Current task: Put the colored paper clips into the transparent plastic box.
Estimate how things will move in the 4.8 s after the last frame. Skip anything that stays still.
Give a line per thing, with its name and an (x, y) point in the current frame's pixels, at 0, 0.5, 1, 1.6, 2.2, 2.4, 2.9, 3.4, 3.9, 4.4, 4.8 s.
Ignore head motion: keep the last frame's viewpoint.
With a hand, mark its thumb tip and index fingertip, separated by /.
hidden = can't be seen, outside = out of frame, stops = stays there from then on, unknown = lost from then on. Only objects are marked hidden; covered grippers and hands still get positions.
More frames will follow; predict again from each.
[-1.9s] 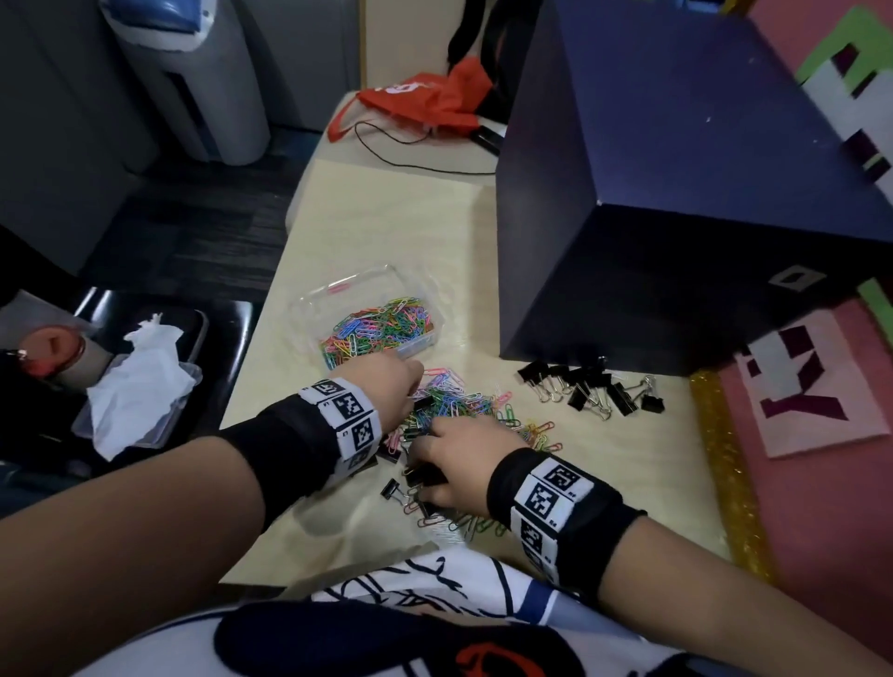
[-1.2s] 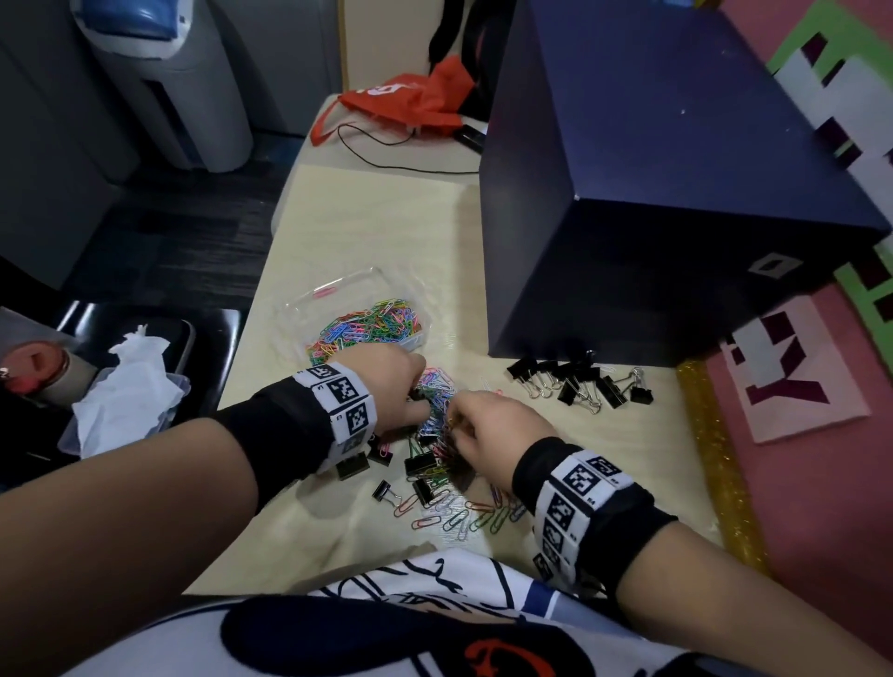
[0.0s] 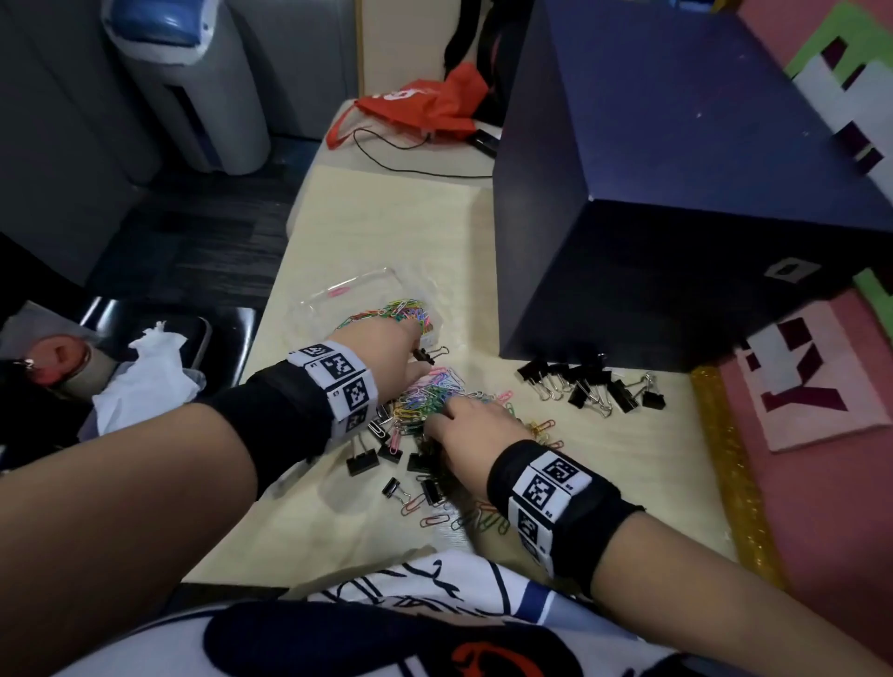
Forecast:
transparent plastic box: (366, 310) (366, 310) (366, 310) (366, 310) (366, 310) (366, 310) (366, 310) (366, 310) (370, 318) (383, 330) (383, 330)
small black binder clip: (426, 356) (458, 360) (499, 377) stops
large black binder clip: (420, 462) (420, 462) (420, 462) (424, 456) (478, 322) stops
black binder clip: (431, 491) (431, 491) (431, 491) (431, 491) (433, 495) (430, 489) (537, 376) hidden hidden hidden hidden
black binder clip: hidden (498, 419) (522, 399) (522, 399) (522, 399) (522, 399) (522, 399) (522, 399) hidden hidden hidden
left hand: (427, 360)/(410, 339) (462, 366)/(442, 349) (459, 372)/(460, 375) (409, 463)/(422, 444) (410, 417)/(393, 407) (392, 460)/(385, 433) (410, 444)/(409, 415) (468, 449)/(468, 407) (422, 385)/(423, 329) (442, 409)/(460, 372) (469, 422)/(459, 375)
right hand: (455, 437)/(430, 418) (489, 422)/(491, 408) (560, 394)/(566, 372) (480, 445)/(471, 417) (431, 509)/(417, 475) (423, 495)/(413, 467) (527, 402)/(541, 361) (553, 454)/(546, 419) (551, 431)/(519, 388) (525, 427)/(496, 390) (539, 428)/(510, 396)

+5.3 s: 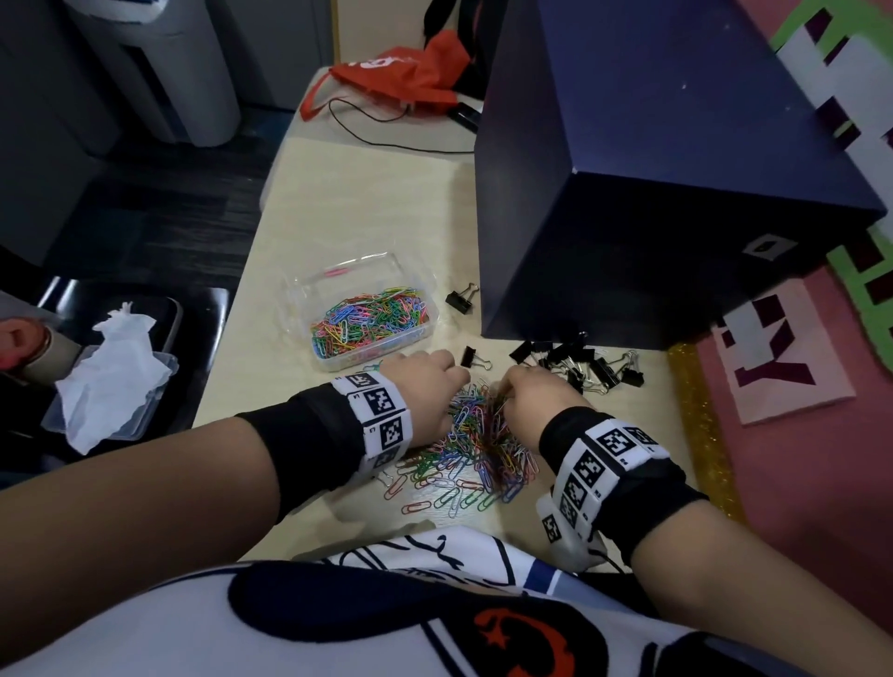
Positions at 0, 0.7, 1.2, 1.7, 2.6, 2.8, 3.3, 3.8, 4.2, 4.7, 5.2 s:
transparent plastic box: (361, 311) (373, 308) (379, 320) (371, 309) stops
bunch of colored paper clips: hidden hidden hidden hidden hidden hidden (456, 405) (445, 375) (399, 306) hidden hidden
bunch of colored paper clips: hidden hidden hidden hidden hidden hidden hidden (470, 420) (465, 404) (462, 373) (399, 305)
left hand: (453, 410)/(468, 369) (340, 297)/(347, 294) (325, 310)/(335, 298) (334, 312)/(323, 307) (410, 357)/(417, 344) (434, 402)/(437, 361) (438, 406)/(443, 388) (445, 385)/(442, 366) (410, 318)/(402, 297) (333, 318)/(351, 302) (333, 316)/(352, 301)
right hand: (515, 400)/(502, 386) (499, 391)/(486, 374) (476, 382)/(467, 370) (472, 390)/(467, 382) (513, 439)/(517, 403) (505, 461)/(528, 400) (477, 436)/(480, 397) (455, 447)/(468, 382) (470, 414)/(469, 391) (464, 385)/(460, 366) (387, 317)/(401, 284)

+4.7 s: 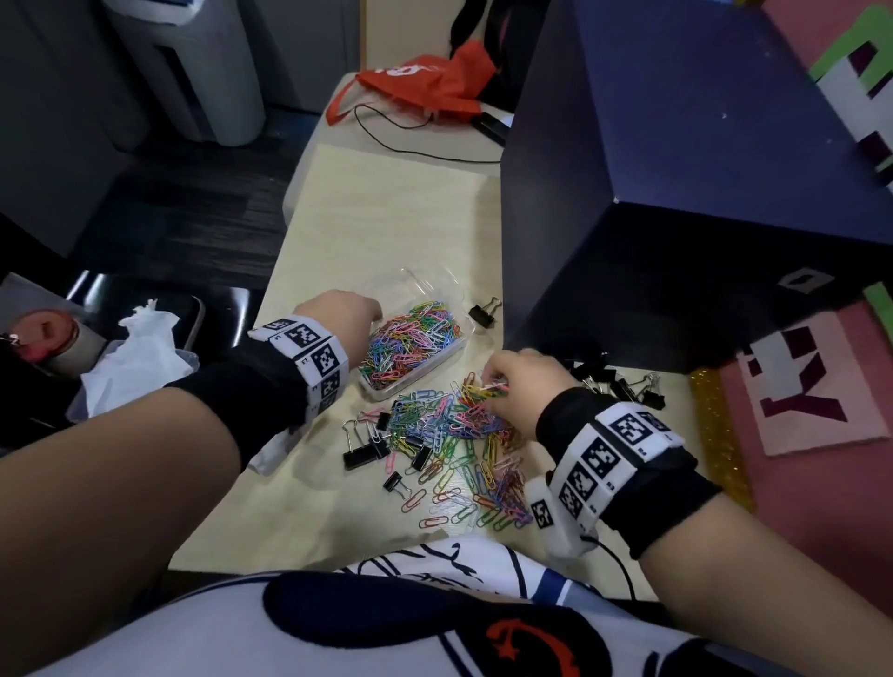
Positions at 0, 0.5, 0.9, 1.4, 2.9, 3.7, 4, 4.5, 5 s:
black binder clip: (421, 458) (421, 458) (421, 458) (421, 458) (421, 458) hidden hidden (452, 405) (479, 406)
bunch of colored paper clips: (484, 389) (426, 319) hidden hidden hidden hidden hidden hidden hidden
left hand: (359, 328)/(376, 312) (359, 326)/(377, 311) (389, 323)/(410, 320) (380, 306)/(375, 295) (385, 342)/(421, 331) (445, 443)/(446, 423) (422, 454)/(431, 437) (450, 417)/(462, 394) (457, 415)/(479, 394)
right hand: (486, 401)/(483, 381) (414, 331)/(428, 298) (464, 378)/(468, 372) (462, 416)/(466, 405) (446, 380)/(433, 341) (549, 439)/(548, 419) (541, 433)/(528, 402) (519, 432)/(504, 416) (487, 410)/(490, 414)

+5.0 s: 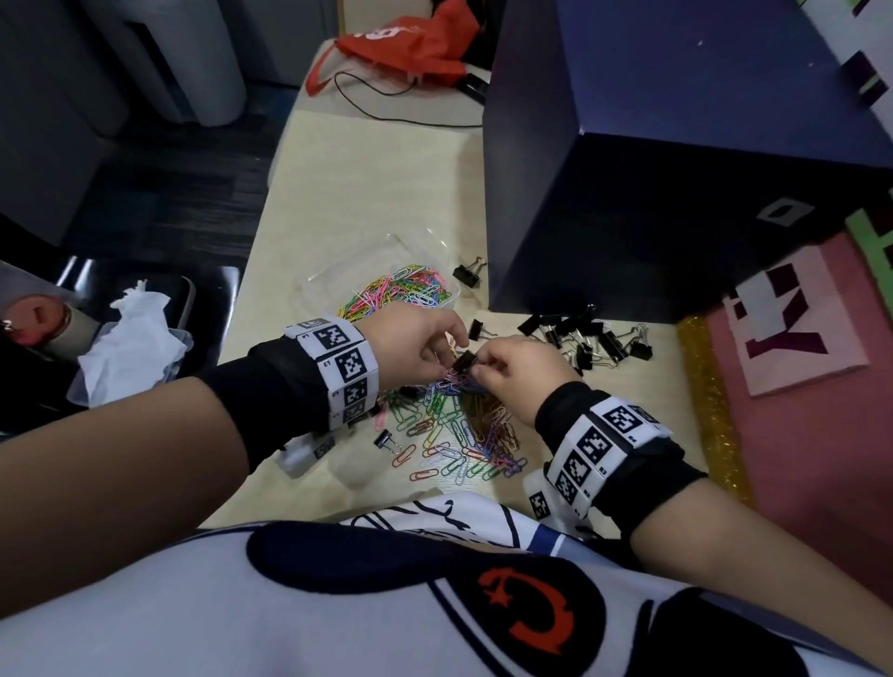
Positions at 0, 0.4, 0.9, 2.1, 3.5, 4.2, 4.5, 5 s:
black binder clip: (463, 362) (495, 358) (535, 354) hidden hidden hidden hidden hidden
left hand: (441, 370)/(462, 349) (358, 410)/(338, 391) (352, 424)/(338, 401) (433, 349)/(421, 348) (372, 401)/(381, 387) (403, 343)/(388, 343) (397, 319)/(389, 326) (426, 316)/(418, 314)
right hand: (471, 365)/(475, 369) (477, 360)/(477, 348) (431, 389)/(397, 369) (507, 326)/(512, 310) (536, 361)/(542, 358) (524, 389)/(517, 386) (486, 362)/(478, 360) (484, 371)/(455, 360)

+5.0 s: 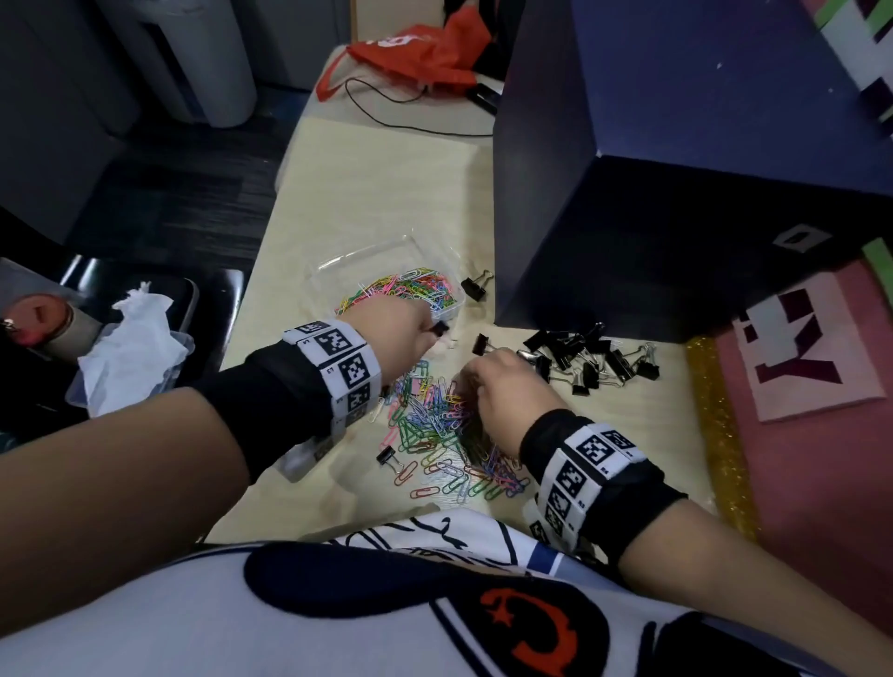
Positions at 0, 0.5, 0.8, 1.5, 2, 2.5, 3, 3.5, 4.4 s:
small black binder clip: (386, 455) (386, 455) (384, 456) (444, 399) hidden hidden hidden hidden hidden
left hand: (432, 330)/(423, 328) (368, 393)/(383, 384) (369, 393)/(374, 383) (376, 386)/(372, 377) (373, 388)/(377, 375) (381, 376)/(389, 357) (402, 357)/(403, 339) (440, 341)/(452, 334) (385, 357)/(374, 352)
right hand: (489, 388)/(459, 375) (453, 387)/(433, 377) (389, 451)/(367, 433) (435, 399)/(439, 394) (491, 354)/(497, 328) (428, 384)/(416, 368) (438, 389)/(434, 381) (470, 387)/(464, 377) (475, 366)/(467, 357)

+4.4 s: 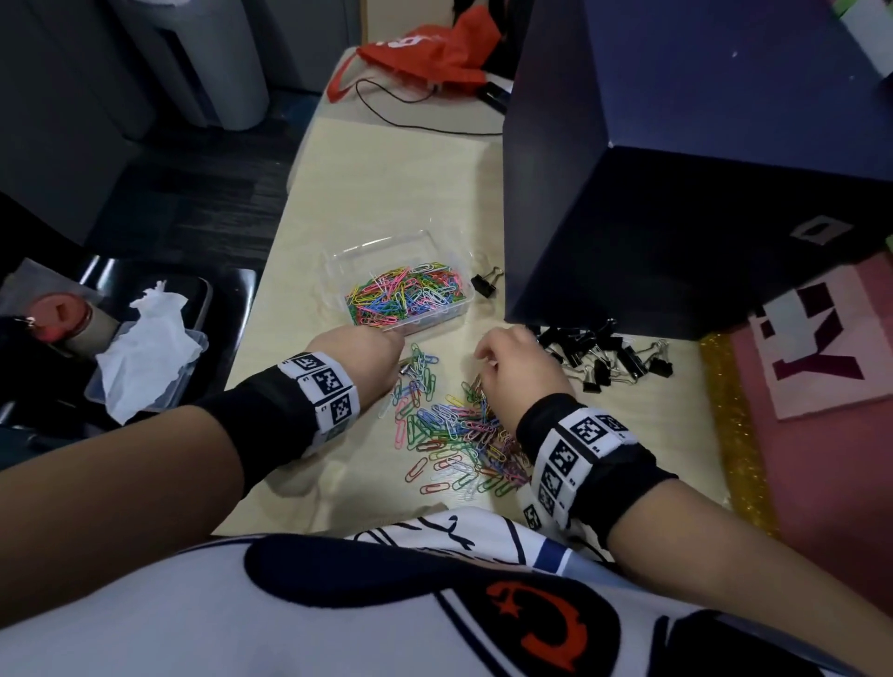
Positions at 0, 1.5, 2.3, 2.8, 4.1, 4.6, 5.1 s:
bunch of colored paper clips: hidden hidden hidden (439, 435) (447, 435) (447, 412) (423, 369)
bunch of colored paper clips: hidden hidden hidden (493, 445) (486, 438) (482, 411) (486, 376)
left hand: (395, 353)/(384, 348) (408, 363)/(417, 351) (429, 403)/(439, 396) (405, 394)/(407, 391) (418, 488)/(455, 392) (436, 433)/(441, 391) (427, 389)/(428, 350)
right hand: (486, 362)/(477, 354) (520, 339)/(519, 308) (517, 414)/(483, 364) (545, 444)/(522, 404) (512, 504)/(498, 409) (478, 421)/(478, 398) (475, 393)/(481, 380)

